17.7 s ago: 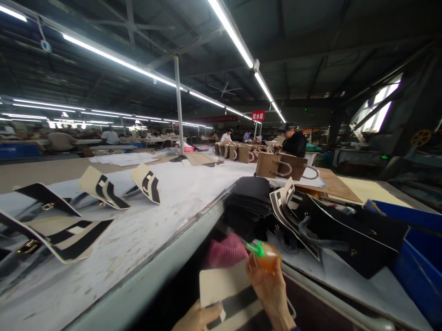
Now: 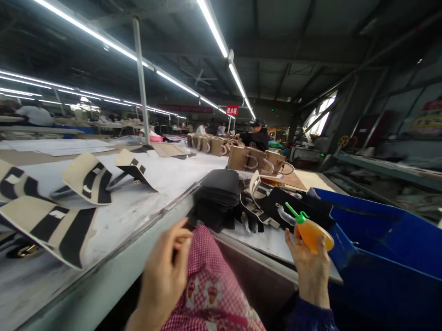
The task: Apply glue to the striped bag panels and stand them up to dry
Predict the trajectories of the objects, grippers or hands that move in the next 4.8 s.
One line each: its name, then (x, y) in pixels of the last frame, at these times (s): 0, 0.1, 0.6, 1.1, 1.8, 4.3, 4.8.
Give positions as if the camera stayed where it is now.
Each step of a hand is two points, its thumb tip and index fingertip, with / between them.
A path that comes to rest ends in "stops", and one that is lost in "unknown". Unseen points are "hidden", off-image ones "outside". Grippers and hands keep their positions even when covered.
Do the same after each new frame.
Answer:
orange glue bottle with green nozzle: (313, 235) (313, 236) (319, 245) (284, 241) (242, 245) hidden (236, 264)
beige bag panel with black stripes: (251, 208) (251, 208) (256, 218) (212, 246) (194, 268) (214, 253) (215, 252)
right hand: (320, 231)/(315, 229) (319, 233)/(313, 230) (328, 244)/(317, 236) (294, 240)/(282, 229) (246, 242)/(240, 236) unknown

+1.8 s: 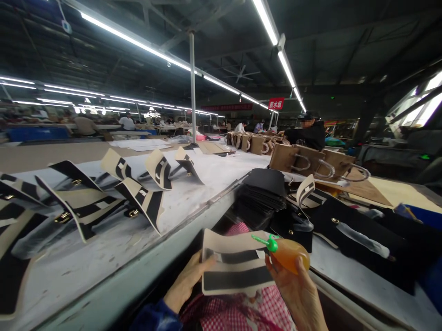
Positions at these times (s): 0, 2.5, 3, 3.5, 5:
orange glue bottle with green nozzle: (290, 255) hidden (293, 273) hidden (314, 244)
beige bag panel with black stripes: (236, 262) (263, 254) (263, 253) (255, 259) (247, 270)
left hand: (217, 257)/(216, 251) (241, 263)/(239, 249) (232, 266)/(232, 252) (226, 264)/(227, 254) (212, 274)/(214, 267)

